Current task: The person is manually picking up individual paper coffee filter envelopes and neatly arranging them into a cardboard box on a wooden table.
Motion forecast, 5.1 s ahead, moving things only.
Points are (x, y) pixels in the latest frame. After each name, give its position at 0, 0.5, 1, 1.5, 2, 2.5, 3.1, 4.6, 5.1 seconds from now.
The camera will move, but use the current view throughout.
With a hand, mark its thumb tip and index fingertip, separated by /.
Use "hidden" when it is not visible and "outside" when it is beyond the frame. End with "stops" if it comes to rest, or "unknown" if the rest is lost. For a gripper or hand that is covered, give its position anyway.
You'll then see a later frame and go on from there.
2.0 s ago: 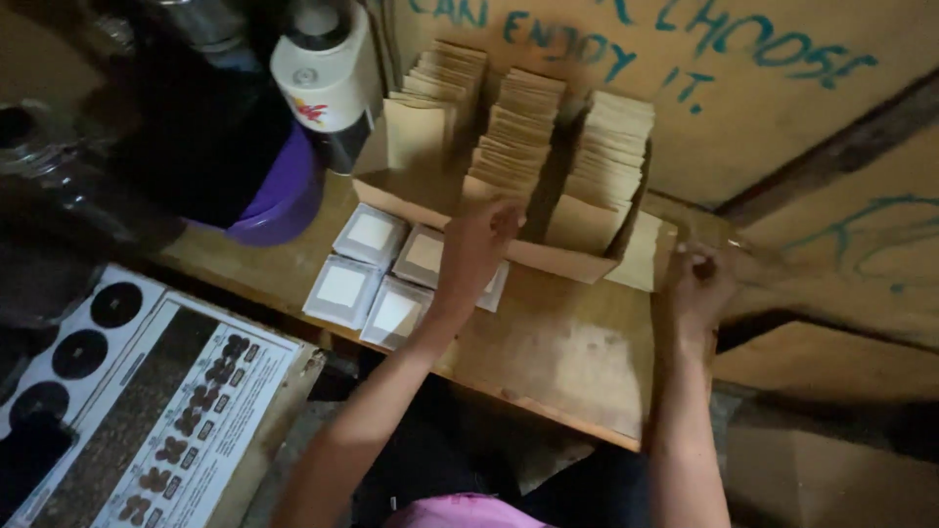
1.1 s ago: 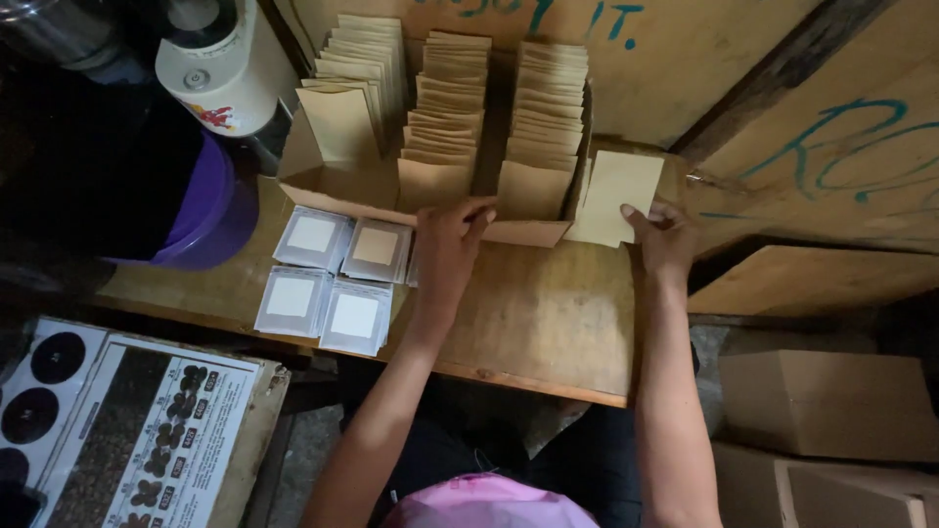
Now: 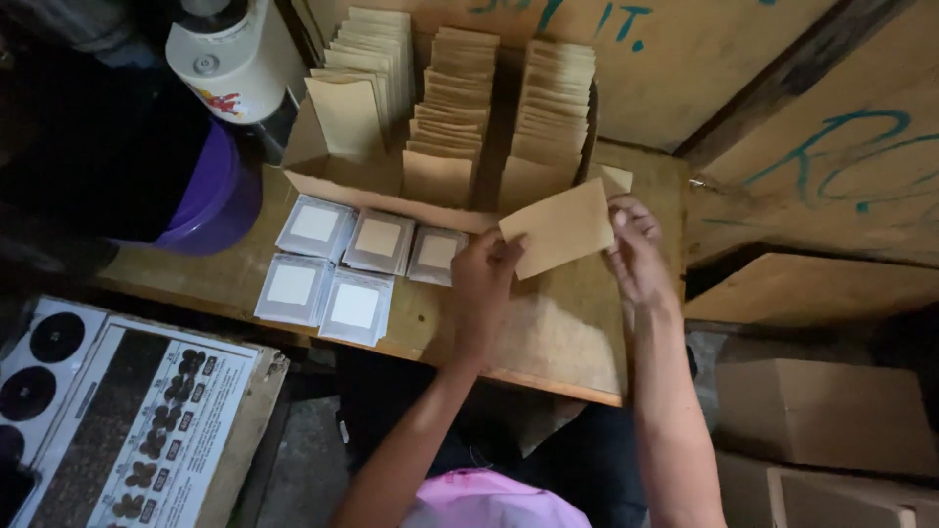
brown paper envelope: (558, 229) (546, 237) (538, 241) (538, 244) (536, 249) (533, 249) (533, 242) (540, 218) (548, 213)
left hand: (530, 233)/(527, 239) (515, 236)/(516, 245) (520, 240)/(510, 230) (521, 246)/(514, 246) (518, 248)/(511, 253) (508, 257)/(512, 251) (509, 238)/(512, 226) (496, 188)/(507, 189) (492, 212)/(495, 196)
right hand: (611, 211)/(606, 204) (587, 230)/(602, 208) (570, 239)/(599, 225) (564, 240)/(589, 227) (562, 242)/(584, 222) (565, 241)/(575, 246) (557, 243)/(559, 250) (600, 262)/(576, 218) (701, 250)/(587, 223)

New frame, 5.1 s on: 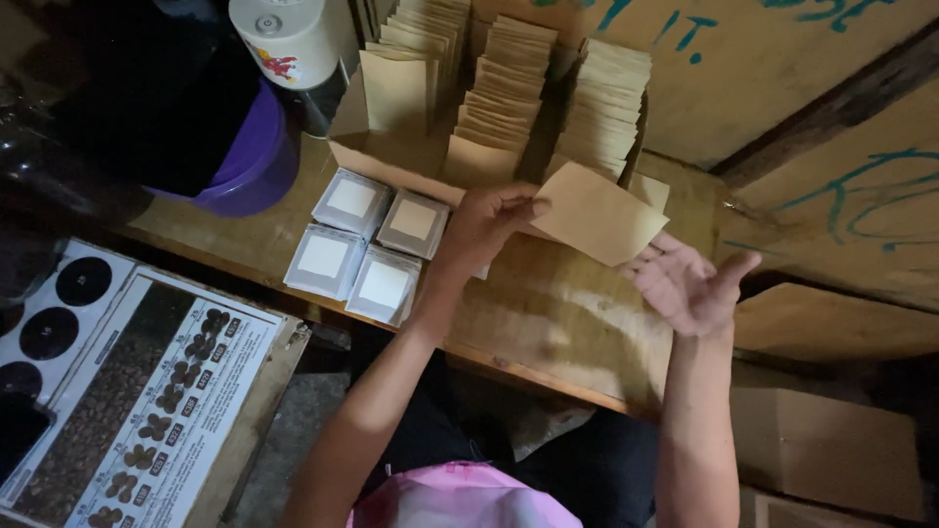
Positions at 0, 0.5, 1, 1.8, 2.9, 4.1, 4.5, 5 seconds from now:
brown paper envelope: (599, 213) (580, 226) (517, 229) (431, 197) (405, 201) (487, 226) (494, 233) (575, 220)
white drip coffee filter: (470, 242) (470, 242) (470, 242) (470, 242) (511, 254) (552, 246) hidden hidden
left hand: (544, 205)/(545, 190) (527, 208)/(533, 194) (553, 201)/(484, 175) (446, 185)/(372, 175) (411, 188)/(357, 178) (496, 206)/(442, 219) (515, 208)/(445, 222) (524, 216)/(534, 229)
right hand: (752, 267)/(633, 229) (746, 271)/(619, 235) (503, 358)/(521, 247) (530, 261)/(538, 240) (521, 260)/(525, 253) (557, 254)/(571, 241) (542, 261)/(565, 223) (617, 239)/(639, 209)

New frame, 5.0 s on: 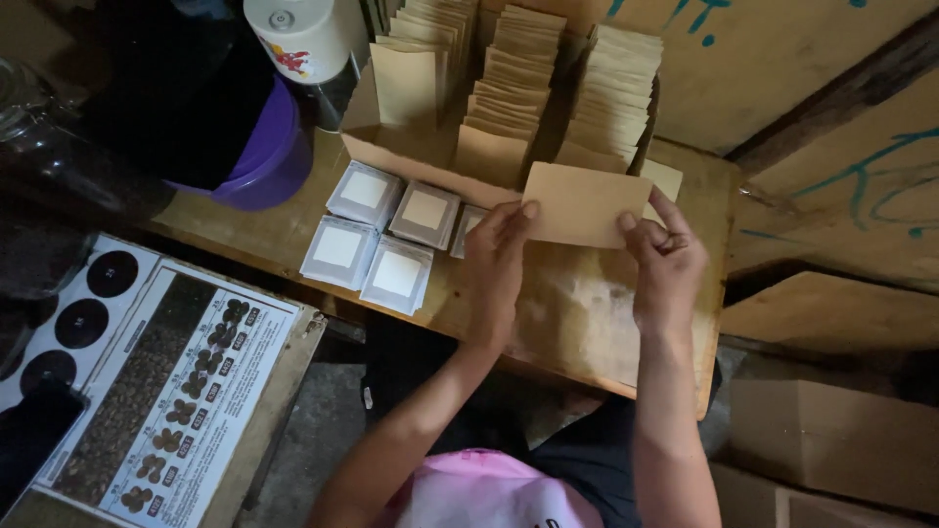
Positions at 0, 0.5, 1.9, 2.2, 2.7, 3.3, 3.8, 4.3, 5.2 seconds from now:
brown paper envelope: (585, 205) (586, 206) (409, 88) (406, 102) (404, 103) (402, 90) stops
left hand: (534, 200)/(544, 214) (538, 199)/(536, 199) (350, 49)/(362, 41) (345, 97)/(348, 101) (333, 95)/(353, 97) (434, 116)/(426, 106) (529, 181)/(537, 169) (559, 192)/(566, 191) (625, 208)/(601, 185)
right hand: (628, 224)/(650, 194) (620, 221)/(658, 190) (425, 62)/(433, 60) (436, 78)/(425, 89) (421, 75)/(430, 87) (449, 73)/(444, 67) (697, 175)/(694, 166) (640, 206)/(681, 201) (666, 198)/(671, 203)

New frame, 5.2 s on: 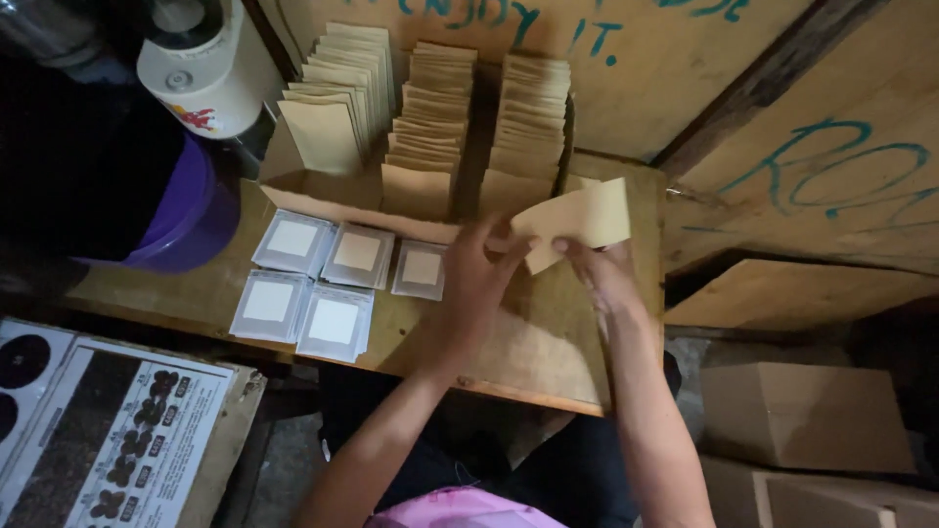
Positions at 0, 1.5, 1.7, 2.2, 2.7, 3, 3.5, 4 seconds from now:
brown paper envelope: (574, 223) (530, 251) (530, 250) (528, 249) (526, 254) (524, 256) (531, 247) (540, 252)
left hand: (537, 236)/(517, 213) (501, 245)/(498, 261) (496, 248)/(493, 267) (488, 259)/(491, 247) (509, 263)/(505, 254) (509, 267)/(505, 256) (499, 245)/(502, 241) (493, 259)/(500, 247)
right hand: (580, 219)/(588, 222) (559, 240)/(580, 225) (555, 243)/(580, 227) (550, 249)/(561, 250) (543, 260)/(556, 260) (545, 263)/(552, 260) (561, 255)/(573, 262) (577, 244)/(568, 244)

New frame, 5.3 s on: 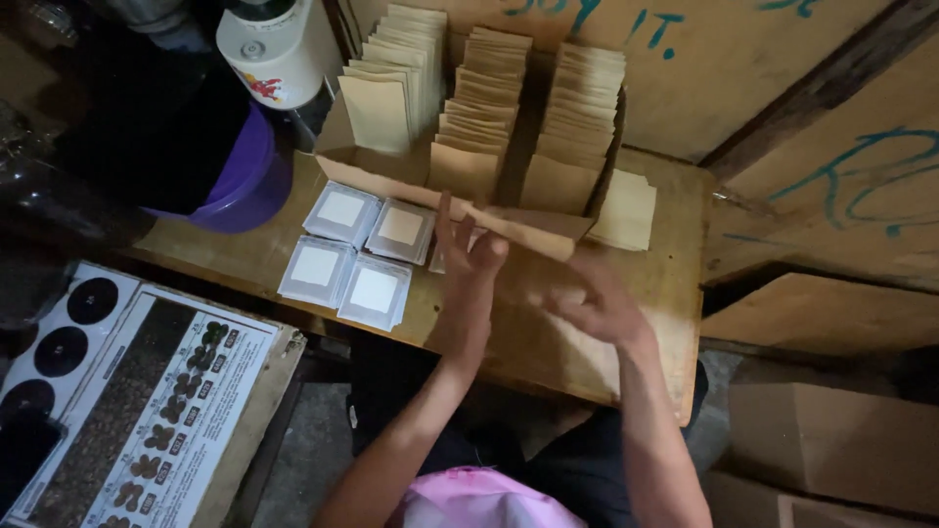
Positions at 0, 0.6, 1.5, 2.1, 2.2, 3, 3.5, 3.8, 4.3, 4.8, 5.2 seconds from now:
brown paper envelope: (514, 230) (491, 234) (394, 215) (394, 213) (399, 213) (427, 219) (446, 226) (457, 231) (459, 236) (491, 221) (459, 229)
white drip coffee filter: (457, 244) (457, 244) (457, 244) (503, 235) (517, 229) (503, 244) (512, 253) (513, 250) hidden hidden hidden
left hand: (502, 225)/(441, 194) (510, 242)/(435, 195) (395, 205)/(339, 190) (385, 193)/(333, 193) (388, 196)/(345, 200) (430, 199)/(367, 208) (455, 214)/(382, 216) (451, 216)/(397, 221) (455, 220)/(406, 225) (425, 226)/(423, 210) (459, 226)/(452, 197)
right hand: (535, 300)/(531, 247) (492, 320)/(480, 253) (428, 257)/(489, 226) (496, 245)/(509, 225) (511, 242)/(522, 222) (519, 255)/(510, 239) (519, 256)/(507, 238) (513, 251)/(525, 232) (500, 267)/(518, 225) (527, 230)/(542, 194) (495, 223)/(467, 163)

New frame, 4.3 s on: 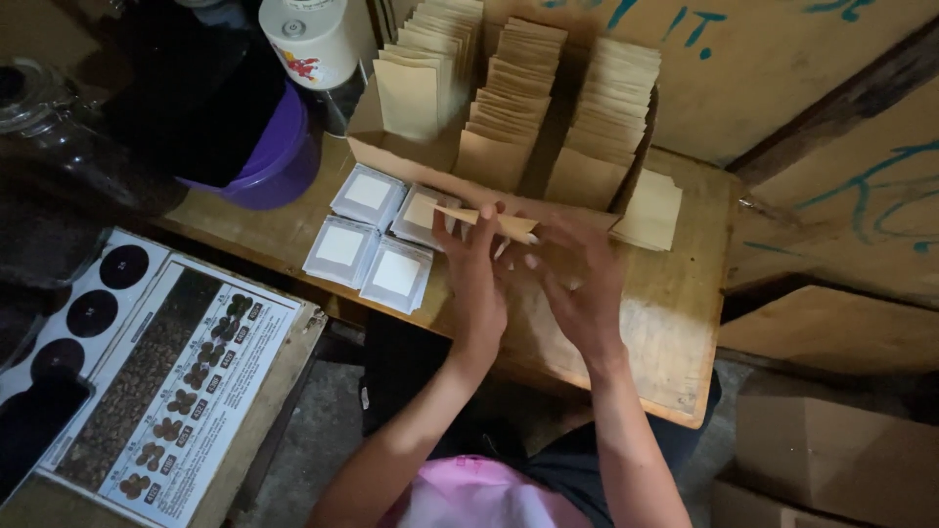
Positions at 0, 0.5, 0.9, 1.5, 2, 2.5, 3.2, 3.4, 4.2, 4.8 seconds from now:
brown paper envelope: (490, 221) (523, 209) (493, 213) (440, 176) (396, 93) (410, 101) (413, 106) (408, 108) (404, 98) (404, 98)
left hand: (491, 203)/(438, 208) (464, 206)/(458, 192) (498, 208)/(490, 180) (411, 150)/(403, 174) (353, 63)/(358, 71) (359, 73)/(365, 81) (362, 91)/(371, 94) (359, 99)/(363, 98) (531, 195)/(540, 181) (568, 203)/(568, 200)
right hand: (530, 254)/(552, 212) (559, 219)/(578, 183) (533, 207)/(509, 146) (481, 141)/(488, 104) (428, 63)/(435, 66) (441, 81)/(447, 96) (429, 77)/(422, 78) (438, 70)/(428, 69) (692, 199)/(700, 201) (644, 212)/(681, 206)

